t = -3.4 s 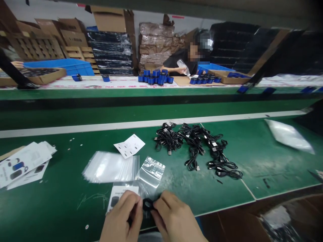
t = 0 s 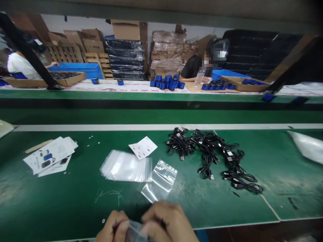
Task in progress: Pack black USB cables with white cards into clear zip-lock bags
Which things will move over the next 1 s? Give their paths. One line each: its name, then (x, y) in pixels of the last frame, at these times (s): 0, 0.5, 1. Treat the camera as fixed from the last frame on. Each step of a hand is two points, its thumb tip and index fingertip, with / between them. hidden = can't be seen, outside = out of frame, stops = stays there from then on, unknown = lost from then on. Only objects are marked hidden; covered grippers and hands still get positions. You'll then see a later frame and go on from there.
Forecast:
clear zip-lock bag: (160, 182) (158, 189) (148, 205)
right hand: (144, 213)/(145, 216) (168, 181)/(169, 182) (153, 209)/(155, 205)

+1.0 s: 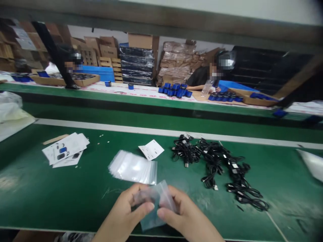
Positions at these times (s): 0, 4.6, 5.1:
clear zip-lock bag: (154, 205) (131, 191) (141, 195)
white printed card: hidden (145, 212) (153, 213)
left hand: (154, 203)/(151, 193) (131, 185)/(131, 200) (144, 195)/(142, 209)
right hand: (159, 209)/(161, 205) (153, 216)/(151, 208) unknown

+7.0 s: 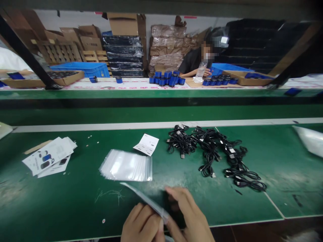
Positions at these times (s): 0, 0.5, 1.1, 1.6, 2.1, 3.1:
clear zip-lock bag: hidden (142, 197) (137, 186) (138, 186) (139, 183) (138, 190)
white printed card: (149, 203) (138, 194) (135, 185) (136, 183) (136, 180) (130, 184)
coiled black USB cable: (207, 169) (207, 169) (178, 186) (166, 200) (157, 195) (153, 199)
right hand: (170, 212)/(160, 201) (159, 208)/(153, 213) (182, 187)/(180, 187) (167, 203)/(160, 202) (158, 203)/(153, 196) (154, 197)/(158, 192)

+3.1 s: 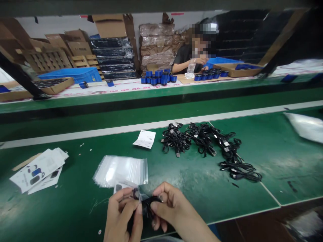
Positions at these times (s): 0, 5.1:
stack of clear zip-lock bags: (121, 171) (118, 179)
left hand: (136, 206)/(142, 205) (106, 189)/(103, 175)
right hand: (148, 202)/(153, 196) (125, 179)/(124, 157)

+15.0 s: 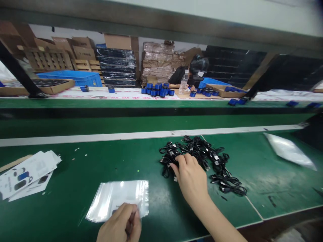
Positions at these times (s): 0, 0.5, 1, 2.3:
clear zip-lock bag: (132, 212) (129, 207) (129, 206) (133, 192)
coiled black USB cable: (173, 168) (164, 187) (164, 192) (154, 217)
right hand: (176, 164)/(174, 163) (161, 185)/(161, 180) (152, 201)/(156, 198) (163, 218)/(153, 218)

